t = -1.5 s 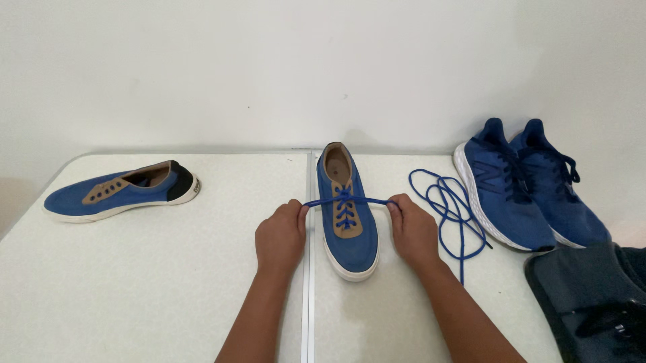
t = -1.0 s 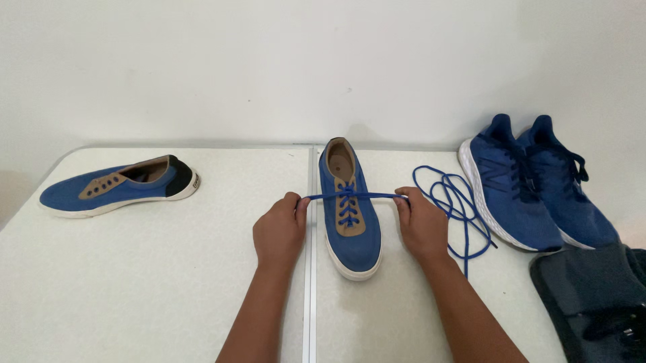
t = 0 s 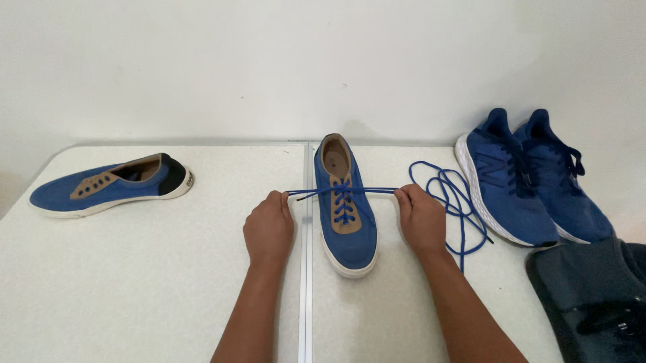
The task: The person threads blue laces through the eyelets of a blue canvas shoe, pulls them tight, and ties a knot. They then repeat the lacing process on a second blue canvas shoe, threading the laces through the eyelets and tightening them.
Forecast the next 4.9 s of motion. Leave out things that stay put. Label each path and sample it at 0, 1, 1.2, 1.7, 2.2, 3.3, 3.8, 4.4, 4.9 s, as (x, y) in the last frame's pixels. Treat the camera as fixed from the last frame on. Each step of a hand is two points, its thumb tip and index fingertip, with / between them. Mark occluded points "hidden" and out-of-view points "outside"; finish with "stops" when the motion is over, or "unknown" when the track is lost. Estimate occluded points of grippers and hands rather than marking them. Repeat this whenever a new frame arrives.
threaded blue shoelace: (342, 193) (347, 192) (350, 195) (346, 193) (340, 194) (354, 186) (348, 193) stops
left hand: (285, 194)/(281, 212) (358, 225)/(358, 210) (352, 229)/(357, 212) (316, 215)/(318, 203) (341, 237)/(336, 232) (347, 189)/(338, 198) (341, 183)/(341, 196) (355, 191)/(356, 191) (340, 198)/(338, 187)
right hand: (398, 192)/(402, 196) (370, 216)/(362, 216) (366, 197)/(356, 213) (380, 221)/(386, 225) (350, 203)/(336, 197) (349, 201)/(353, 211) (354, 195)/(348, 208) (354, 197)/(356, 215) (361, 196)/(367, 213)

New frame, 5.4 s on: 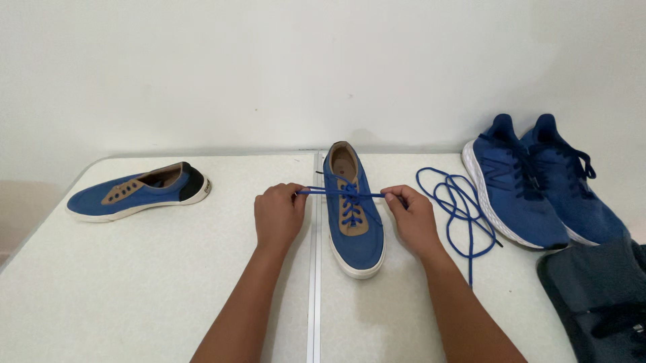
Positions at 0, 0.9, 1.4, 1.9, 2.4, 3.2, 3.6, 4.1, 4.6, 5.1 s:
threaded blue shoelace: (350, 197) (351, 193) (349, 198) (351, 202) (352, 203) (352, 194) (354, 186) (358, 183) (354, 188) (356, 197)
left hand: (306, 190)/(302, 191) (349, 143)/(330, 150) (347, 179)/(339, 169) (353, 193)/(333, 166) (352, 218)/(347, 212) (350, 228)/(343, 212) (349, 227)/(347, 217) (354, 228)/(353, 222) (330, 211)/(331, 207) (375, 247)/(372, 239)
right hand: (387, 195)/(382, 194) (357, 237)/(360, 232) (356, 230)/(364, 227) (364, 259)/(377, 258) (359, 259)/(374, 255) (351, 176)/(362, 177) (360, 161)/(356, 157) (354, 150)/(352, 148) (359, 172)/(364, 169) (345, 181)/(360, 189)

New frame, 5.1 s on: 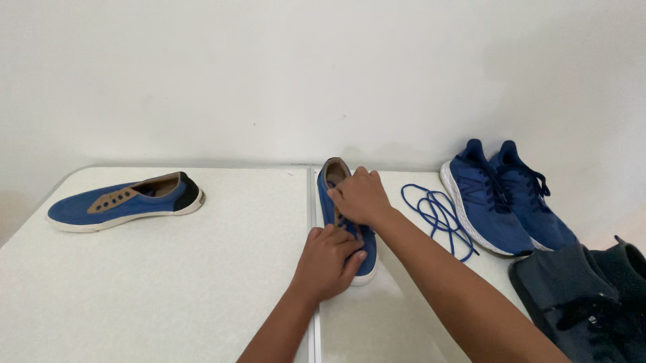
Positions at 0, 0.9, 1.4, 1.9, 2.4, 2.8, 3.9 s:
blue canvas shoe with laces: (346, 222) (345, 220) (366, 230) (461, 244) outside outside (570, 268)
threaded blue shoelace: (344, 210) (339, 202) (365, 209) (467, 222) outside outside (581, 245)
left hand: (363, 255)/(360, 248) (326, 220)/(318, 206) (341, 228)/(330, 213) (452, 209)/(430, 190) (638, 249)/(616, 221) outside (548, 229)/(535, 206)
right hand: (332, 194)/(345, 203) (327, 208)/(342, 175) (354, 218)/(372, 190) (450, 224)/(478, 204) outside outside (557, 245)/(601, 221)

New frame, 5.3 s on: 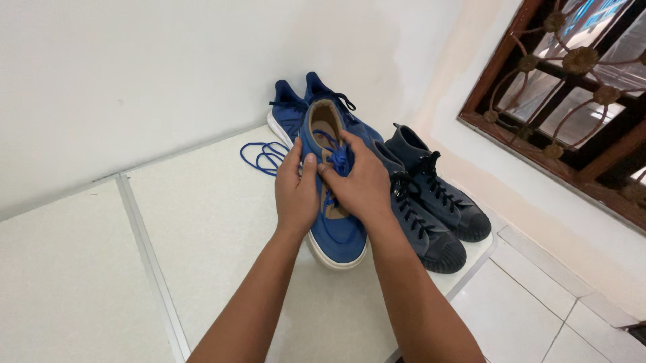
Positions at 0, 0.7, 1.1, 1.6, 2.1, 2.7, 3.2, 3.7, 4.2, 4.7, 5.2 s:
blue canvas shoe with laces: (332, 185) (204, 195) (36, 276) outside outside outside outside outside outside outside outside
blue canvas shoe without laces: outside outside outside outside outside outside outside outside outside outside (90, 180)
threaded blue shoelace: (338, 159) (199, 172) (15, 247) outside outside outside outside outside outside outside outside
left hand: (310, 156)/(299, 140) (171, 174)/(150, 159) outside outside outside outside outside outside outside outside (85, 219)/(81, 216)
right hand: (321, 168)/(343, 133) (183, 182)/(194, 138) outside outside outside outside/(5, 253) outside outside outside outside (165, 168)/(140, 179)

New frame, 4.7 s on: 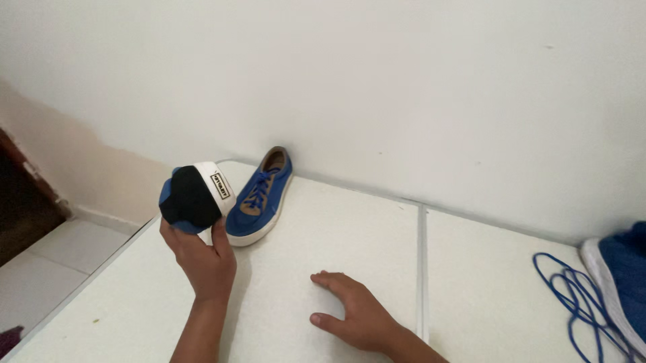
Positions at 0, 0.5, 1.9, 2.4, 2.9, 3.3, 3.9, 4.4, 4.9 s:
blue canvas shoe without laces: (196, 198) (450, 219) (488, 250) (505, 256) (510, 268) (502, 258) (477, 238) stops
loose blue shoelace: (573, 300) (573, 300) (573, 300) (573, 300) (573, 300) (573, 300) (573, 300) (548, 282) (549, 278)
left hand: (222, 218)/(189, 202) (462, 261)/(465, 258) (442, 242)/(428, 217) (477, 260)/(454, 217) (490, 301)/(458, 236) (500, 294)/(460, 244) (480, 283)/(460, 243) (475, 273)/(451, 241) (476, 283)/(454, 248)
right hand: (316, 318)/(317, 279) (548, 264)/(497, 248) (626, 298)/(577, 273) (574, 284)/(590, 270) (584, 294)/(603, 278) (548, 288)/(561, 268) (530, 294)/(552, 279) (571, 294)/(569, 292) (564, 291)/(569, 280)

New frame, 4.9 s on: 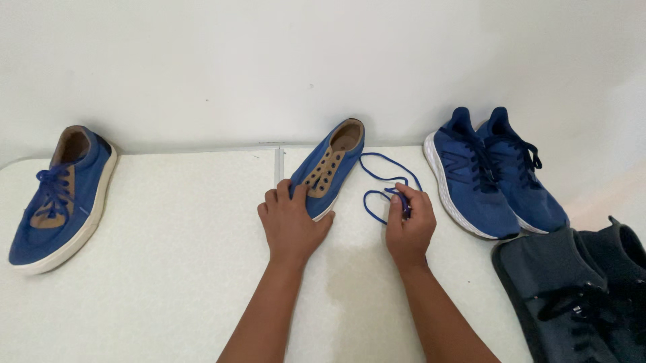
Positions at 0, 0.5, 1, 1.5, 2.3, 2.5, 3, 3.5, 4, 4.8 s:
blue canvas shoe without laces: (325, 171) (348, 176) (345, 185) (343, 183) (343, 183) (343, 183) (343, 183) (343, 183) (343, 183) (349, 182)
loose blue shoelace: (391, 190) (398, 195) (380, 206) (377, 200) (378, 198) (375, 195) (375, 204) (374, 209) (387, 213) (396, 221)
left hand: (330, 217)/(305, 190) (364, 223)/(353, 204) (340, 206)/(339, 206) (295, 188)/(296, 188) (305, 190)/(307, 189) (298, 183)/(298, 190) (225, 174)/(236, 202) (311, 189)/(300, 178) (335, 214)/(331, 210) (351, 216)/(348, 209)
right hand: (397, 198)/(400, 187) (372, 204)/(372, 193) (354, 210)/(356, 206) (363, 204)/(366, 203) (373, 199)/(377, 197) (388, 195)/(390, 193) (418, 187)/(424, 188) (389, 198)/(393, 193) (358, 214)/(360, 209) (353, 219)/(350, 209)

